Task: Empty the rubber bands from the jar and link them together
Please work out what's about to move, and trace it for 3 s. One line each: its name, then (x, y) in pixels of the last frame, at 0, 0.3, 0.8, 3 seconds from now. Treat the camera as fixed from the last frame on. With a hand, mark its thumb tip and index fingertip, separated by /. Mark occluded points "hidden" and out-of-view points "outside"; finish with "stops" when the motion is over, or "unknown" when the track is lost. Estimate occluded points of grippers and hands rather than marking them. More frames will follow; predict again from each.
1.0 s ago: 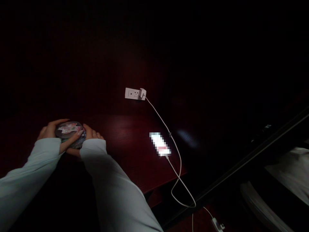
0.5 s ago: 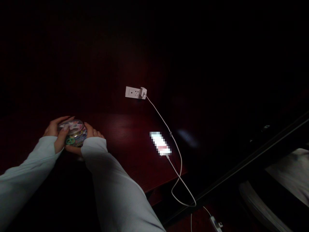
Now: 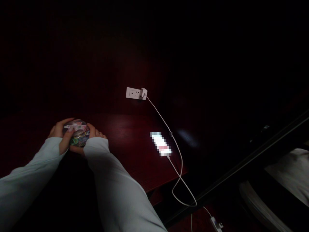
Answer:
clear round plastic jar: (77, 134) (82, 133) (89, 131) (83, 145)
clear jar lid with pink sticker: (75, 126) (80, 125) (89, 123) (73, 132)
bunch of colorful rubber bands: (78, 138) (83, 137) (88, 135) (82, 147)
right hand: (75, 143)/(88, 123) (79, 141)/(91, 123) (79, 141)/(98, 123) (75, 155)/(98, 137)

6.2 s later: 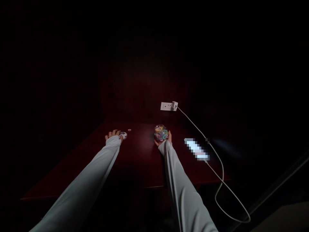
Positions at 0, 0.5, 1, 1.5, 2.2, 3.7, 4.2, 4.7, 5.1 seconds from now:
clear round plastic jar: (161, 133) (159, 134) (159, 134) (156, 135) (150, 138) (147, 135) stops
bunch of colorful rubber bands: (161, 134) (159, 134) (159, 134) (155, 135) (149, 137) stops
left hand: (121, 136)/(121, 132) (141, 132)/(134, 127) (142, 139)/(139, 134) (146, 132)/(146, 129) (149, 146)/(144, 134) (151, 143)/(143, 127) stops
right hand: (169, 131)/(161, 129) (167, 129)/(161, 128) (166, 128)/(160, 128) (159, 129)/(158, 130) (151, 134)/(153, 128) (152, 132)/(147, 127) (150, 130)/(144, 128) (164, 128)/(152, 124) (163, 126)/(152, 126)

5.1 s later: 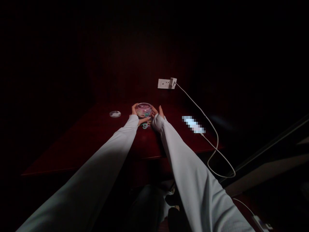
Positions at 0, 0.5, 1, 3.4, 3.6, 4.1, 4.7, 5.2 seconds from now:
clear round plastic jar: (144, 111) (145, 111) (149, 107) hidden (159, 111) (154, 110) (155, 109) (149, 112)
bunch of colorful rubber bands: (145, 114) (146, 114) (148, 110) (144, 122) stops

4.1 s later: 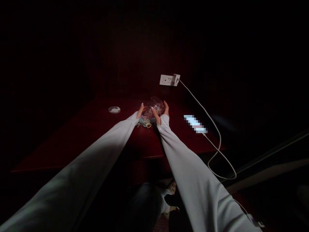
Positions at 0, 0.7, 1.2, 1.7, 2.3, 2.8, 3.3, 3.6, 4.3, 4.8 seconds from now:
clear round plastic jar: (155, 107) (156, 106) (149, 109) (146, 110) (142, 102) (126, 99) (118, 99) (123, 100) (144, 111) (147, 109)
left hand: (143, 99)/(150, 107) (145, 100)/(151, 108) (148, 110)/(147, 100) (141, 99)/(140, 104) (135, 96)/(134, 97) (112, 96)/(123, 95) (102, 95)/(117, 95) (107, 94)/(120, 94) (135, 102)/(142, 104) (135, 102)/(140, 101)
right hand: (150, 108)/(163, 100) (149, 110)/(163, 97) (143, 115)/(155, 98) (157, 108)/(150, 99) (164, 105)/(161, 99) (152, 106)/(149, 112) (158, 102)/(149, 107) (167, 106)/(157, 107) (138, 119)/(150, 102) (145, 114)/(153, 102)

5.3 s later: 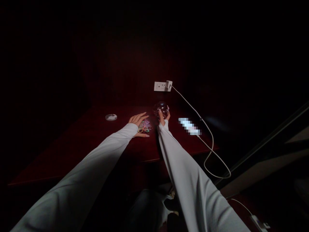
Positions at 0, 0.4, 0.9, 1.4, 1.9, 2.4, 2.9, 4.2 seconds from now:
clear round plastic jar: (162, 111) (156, 112) (154, 114) (153, 114) (142, 119) (135, 130) stops
clear jar lid with pink sticker: (111, 117) (111, 117) (111, 117) (113, 118) (121, 110) (129, 110) (135, 122) (134, 124)
left hand: (147, 135)/(148, 116) (140, 122)/(139, 113) (121, 120)/(113, 112) (119, 120)/(118, 121) (113, 101)/(124, 104) (127, 108)/(132, 103) (137, 114)/(139, 118) (135, 120)/(136, 115)
right hand: (159, 109)/(166, 109) (154, 111)/(161, 109) (152, 112)/(160, 110) (150, 112)/(161, 108) (139, 122)/(145, 111) (130, 136)/(132, 122) (128, 135)/(133, 125) (130, 129)/(132, 118)

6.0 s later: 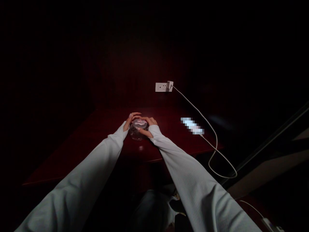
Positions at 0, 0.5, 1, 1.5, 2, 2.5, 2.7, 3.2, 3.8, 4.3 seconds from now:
clear round plastic jar: (139, 129) (144, 121) (143, 119) (143, 120) (143, 118) (133, 112) (132, 114) (129, 115) (126, 116) (125, 117)
clear jar lid with pink sticker: (140, 122) (150, 115) (150, 117) (151, 117) (151, 116) (137, 106) (136, 108) (131, 109) (126, 110) (125, 112)
left hand: (131, 113)/(139, 114) (142, 125)/(141, 115) (142, 127)/(139, 111) (143, 127)/(140, 111) (142, 124)/(140, 110) (137, 119)/(127, 109) (136, 120)/(126, 109) unknown
right hand: (136, 129)/(139, 119) (147, 117)/(150, 112) (147, 116)/(148, 111) (148, 116)/(149, 115) (149, 114)/(149, 113) (148, 116)/(150, 113) (146, 118)/(147, 115) (142, 121)/(143, 118) stops

